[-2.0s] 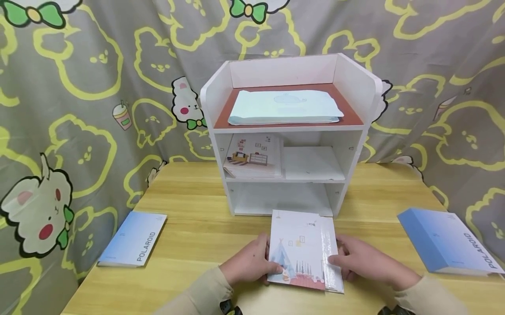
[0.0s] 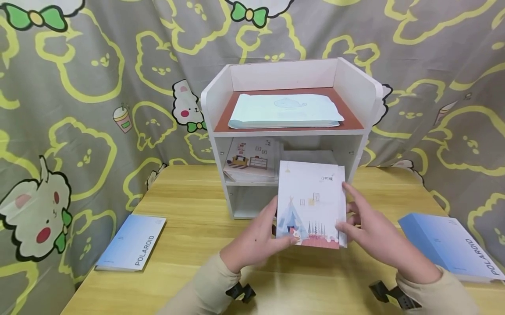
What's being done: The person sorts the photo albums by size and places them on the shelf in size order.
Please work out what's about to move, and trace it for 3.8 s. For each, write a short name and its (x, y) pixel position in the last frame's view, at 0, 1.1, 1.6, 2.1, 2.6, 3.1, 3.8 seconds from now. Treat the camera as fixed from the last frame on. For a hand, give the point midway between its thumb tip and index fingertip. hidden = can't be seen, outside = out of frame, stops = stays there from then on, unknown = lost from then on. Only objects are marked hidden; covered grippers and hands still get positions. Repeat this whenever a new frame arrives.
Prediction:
white photo album with tent illustration: (312, 203) (311, 184) (311, 179) (312, 178) stops
left hand: (296, 219) (293, 194) (284, 187) (281, 189) (294, 215) (300, 231) (302, 223)
right hand: (341, 203) (341, 187) (342, 188) (351, 186) (340, 208) (329, 222) (325, 215)

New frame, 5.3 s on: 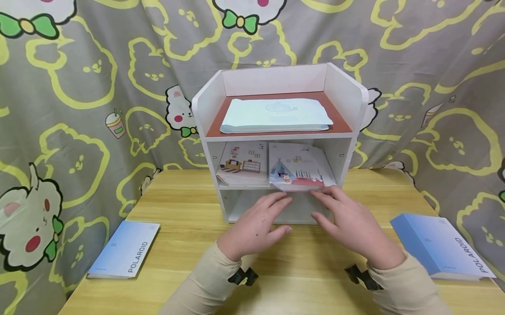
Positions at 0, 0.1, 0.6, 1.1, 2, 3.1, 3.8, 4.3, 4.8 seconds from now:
blue Polaroid photo album: (125, 249) (125, 249) (125, 249) (125, 249) (125, 249) (127, 250) (131, 250) (150, 252) (171, 255)
left hand: (293, 214) (292, 212) (292, 207) (291, 206) (259, 212) (128, 239) (128, 248) (147, 248) (168, 247)
right hand: (313, 205) (313, 205) (312, 200) (312, 201) (296, 217) (209, 248) (173, 255) (179, 257) (188, 258)

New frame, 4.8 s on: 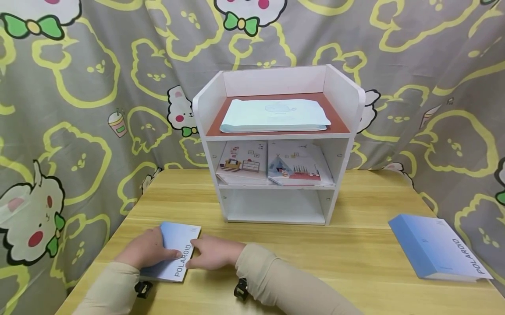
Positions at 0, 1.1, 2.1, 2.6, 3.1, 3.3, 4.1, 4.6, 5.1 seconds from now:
blue Polaroid photo album: (170, 252) (205, 255) (252, 254) (266, 253) (265, 251) (266, 249) (261, 242) (251, 229) (248, 216)
left hand: (168, 244) (202, 247) (249, 249) (258, 247) (254, 254) (255, 250) (250, 241) (239, 229) (235, 223)
right hand: (187, 256) (224, 259) (274, 255) (289, 253) (289, 259) (289, 258) (277, 251) (267, 241) (262, 229)

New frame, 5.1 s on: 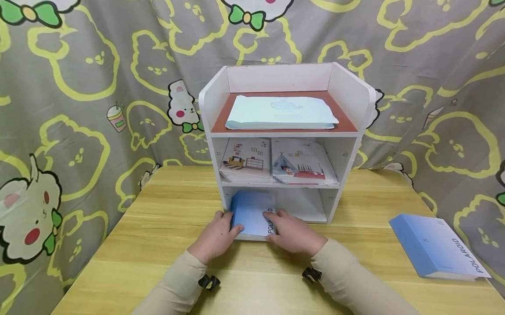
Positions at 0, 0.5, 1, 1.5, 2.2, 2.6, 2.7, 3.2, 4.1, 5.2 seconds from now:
blue Polaroid photo album: (253, 214) (253, 211) (253, 210) (253, 210) (253, 211) (253, 210) (253, 210) (253, 208) (253, 204) (254, 202)
left hand: (237, 221) (238, 221) (246, 236) (247, 251) (246, 253) (247, 249) (247, 248) (248, 244) (248, 237) (248, 235)
right hand: (265, 227) (265, 223) (264, 230) (259, 243) (259, 246) (258, 246) (258, 246) (258, 245) (258, 243) (258, 241)

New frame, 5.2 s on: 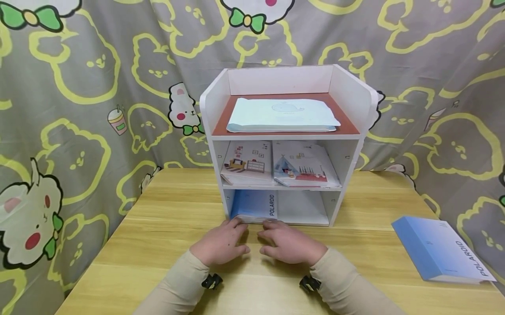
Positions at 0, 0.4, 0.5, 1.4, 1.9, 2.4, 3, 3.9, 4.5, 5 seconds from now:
blue Polaroid photo album: (441, 249) (441, 249) (441, 249) (441, 249) (441, 249) (417, 254) (389, 260) (344, 260) (322, 257) (306, 256)
left hand: (249, 238) (250, 238) (251, 239) (271, 251) (292, 253) (332, 240) (363, 247) (332, 245) (309, 243) (290, 242)
right hand: (259, 244) (260, 244) (260, 243) (330, 230) (439, 226) unknown

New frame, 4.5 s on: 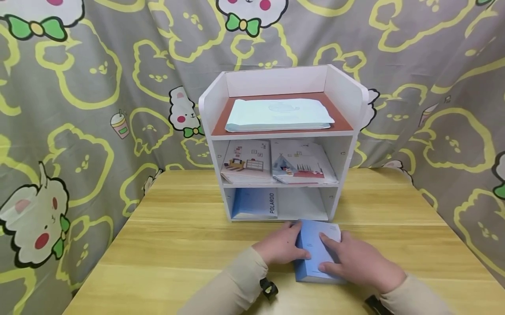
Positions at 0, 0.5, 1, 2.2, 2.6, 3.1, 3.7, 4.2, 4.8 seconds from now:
blue Polaroid photo album: (320, 250) (303, 250) (303, 249) (308, 231) (307, 220) stops
left hand: (308, 239) (290, 238) (287, 246) (293, 233) (291, 222) (290, 222) (296, 257) (294, 264) (296, 258)
right hand: (319, 255) (307, 254) (320, 255) (324, 239) (319, 232) (323, 231) (317, 254) (315, 265) (314, 261)

